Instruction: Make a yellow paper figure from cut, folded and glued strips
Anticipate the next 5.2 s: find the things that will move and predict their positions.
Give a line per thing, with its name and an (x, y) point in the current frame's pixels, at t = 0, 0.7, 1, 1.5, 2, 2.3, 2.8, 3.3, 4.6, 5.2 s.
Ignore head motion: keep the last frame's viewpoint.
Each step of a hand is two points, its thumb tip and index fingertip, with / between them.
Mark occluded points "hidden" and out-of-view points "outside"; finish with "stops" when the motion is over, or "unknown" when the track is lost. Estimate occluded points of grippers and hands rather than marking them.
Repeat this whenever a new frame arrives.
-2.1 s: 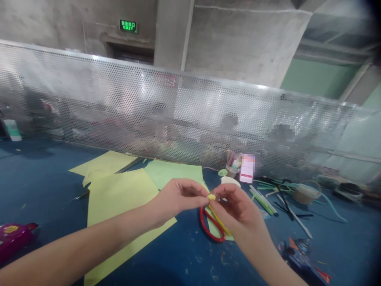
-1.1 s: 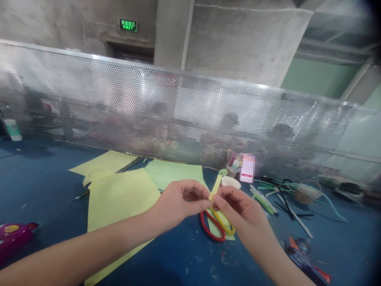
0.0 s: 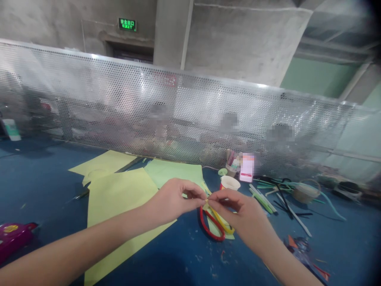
yellow folded paper star: (207, 200) (206, 200) (204, 201) (210, 194) (212, 195) (212, 201) (217, 208) (216, 198) stops
left hand: (205, 203)/(208, 205) (207, 199)/(205, 197) (206, 194)/(204, 194) (210, 198)/(208, 195) (207, 197)/(208, 193) (204, 205)/(215, 198) (217, 205)/(220, 196) (216, 203)/(220, 194) (216, 203)/(217, 196) (216, 203)/(217, 196)
right hand: (211, 202)/(208, 203) (211, 199)/(209, 192) (209, 206)/(205, 202) (213, 200)/(215, 200) (216, 202)/(218, 193) (219, 209)/(216, 207) (224, 214)/(222, 211) (222, 205)/(222, 201) (218, 202)/(217, 192) (220, 202)/(217, 192)

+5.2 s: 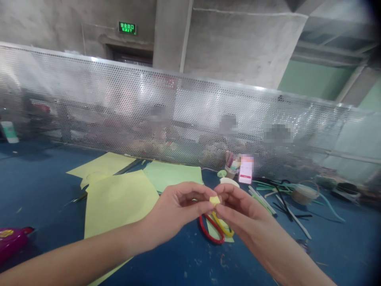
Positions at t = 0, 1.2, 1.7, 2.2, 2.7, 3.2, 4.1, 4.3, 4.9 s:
yellow folded paper star: (214, 200) (213, 199) (212, 201) (212, 198) (209, 195) (211, 197) (212, 205) (212, 207) (211, 199)
left hand: (215, 206)/(216, 200) (213, 206)/(213, 198) (211, 208)/(211, 201) (212, 205)/(211, 198) (209, 199)/(209, 193) (211, 202)/(213, 194) (214, 210)/(214, 200) (214, 213)/(216, 201) (211, 204)/(213, 194)
right hand: (218, 205)/(216, 195) (218, 199)/(216, 195) (214, 201)/(215, 196) (215, 199)/(217, 209) (214, 203)/(214, 204) (219, 203)/(217, 203) (219, 210)/(220, 214) (219, 208)/(218, 216) (220, 205)/(218, 207)

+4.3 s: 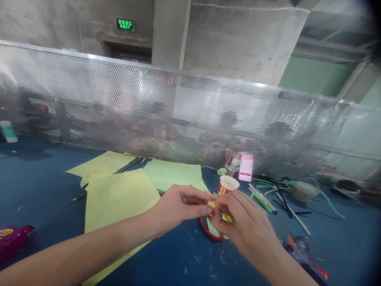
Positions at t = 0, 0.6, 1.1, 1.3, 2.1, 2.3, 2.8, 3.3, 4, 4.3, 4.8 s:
yellow folded paper star: (211, 205) (210, 197) (212, 204) (207, 194) (210, 199) (211, 204) (205, 194) (209, 199) (211, 206) (214, 205) (210, 197)
left hand: (213, 210)/(215, 199) (210, 201)/(212, 192) (214, 214)/(217, 200) (209, 200)/(211, 189) (211, 204)/(211, 197) (211, 208)/(213, 202) (208, 200)/(209, 192) (208, 204)/(210, 197) (211, 212)/(213, 202) (217, 215)/(211, 203) (211, 202)/(209, 191)
right hand: (218, 206)/(217, 213) (219, 202)/(218, 205) (218, 206)/(218, 212) (217, 201)/(214, 202) (219, 203)/(217, 205) (220, 206)/(218, 211) (219, 199)/(216, 198) (218, 201)/(216, 202) (220, 207)/(216, 213) (221, 208)/(221, 215) (220, 200)/(219, 200)

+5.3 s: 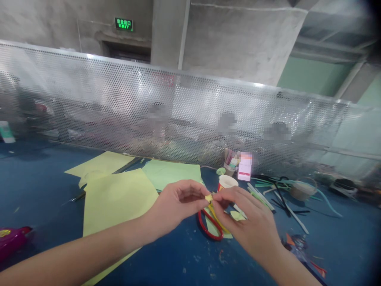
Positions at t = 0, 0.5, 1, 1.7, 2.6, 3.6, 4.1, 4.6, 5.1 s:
yellow folded paper star: (209, 198) (210, 206) (207, 196) (207, 198) (207, 194) (208, 195) (209, 196) (211, 203) (211, 197)
left hand: (210, 203)/(210, 197) (211, 210)/(213, 204) (206, 199)/(207, 189) (209, 202)/(210, 192) (206, 197)/(207, 193) (208, 199)/(211, 191) (209, 200)/(213, 192) (211, 207)/(216, 198) (210, 202)/(214, 193)
right hand: (218, 203)/(215, 202) (218, 206)/(216, 214) (217, 198)/(215, 197) (216, 201)/(214, 202) (212, 199)/(211, 198) (215, 200)/(214, 199) (216, 202)/(214, 203) (217, 205)/(214, 210) (220, 201)/(218, 201)

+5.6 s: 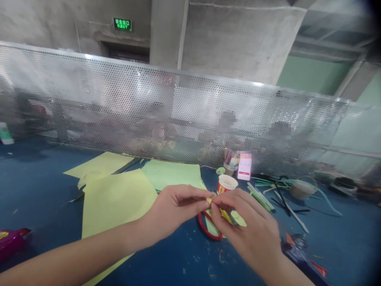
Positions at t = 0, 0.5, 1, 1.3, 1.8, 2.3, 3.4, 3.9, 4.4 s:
yellow folded paper star: (209, 201) (205, 194) (207, 199) (217, 190) (234, 194) (242, 195) (224, 192) stops
dark blue hot glue gun: (298, 257) (298, 257) (298, 257) (298, 257) (298, 257) (309, 262) (281, 209) (284, 238) (281, 243)
green stem with round yellow paper base: (238, 218) (238, 218) (238, 218) (238, 218) (238, 218) (238, 218) (234, 200) (239, 200) (237, 201)
left hand: (209, 205)/(214, 198) (205, 200)/(206, 190) (207, 203)/(210, 200) (205, 196)/(210, 182) (235, 197)/(234, 193) (247, 199)/(247, 198) (227, 195)/(226, 191) (228, 199)/(228, 192) (228, 199)/(228, 192)
right hand: (216, 204)/(214, 207) (213, 200)/(211, 200) (214, 203)/(212, 205) (216, 193)/(217, 196) (255, 219)/(248, 221) (322, 280)/(322, 266) (267, 211)/(262, 218) (266, 243)/(254, 234) (264, 255)/(258, 234)

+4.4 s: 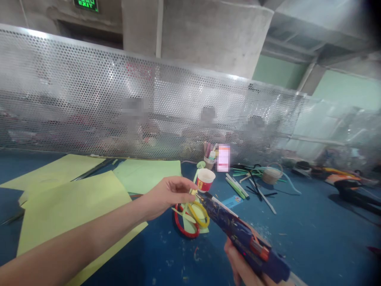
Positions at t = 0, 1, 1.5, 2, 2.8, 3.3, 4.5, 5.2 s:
yellow folded paper star: (193, 192) (194, 192) (194, 190) (194, 190) (208, 204) (204, 197) (229, 188) (221, 196)
dark blue hot glue gun: (246, 238) hidden hidden (255, 224) (255, 242) stops
green stem with round yellow paper base: (185, 209) (185, 208) (185, 208) (185, 207) (200, 225) (197, 215) (203, 223) (204, 243)
left hand: (196, 199)/(197, 190) (195, 198)/(197, 190) (195, 197)/(196, 190) (196, 195)/(197, 189) (207, 209)/(213, 201) (204, 203)/(209, 195) (210, 214)/(213, 184) (215, 211)/(220, 225)

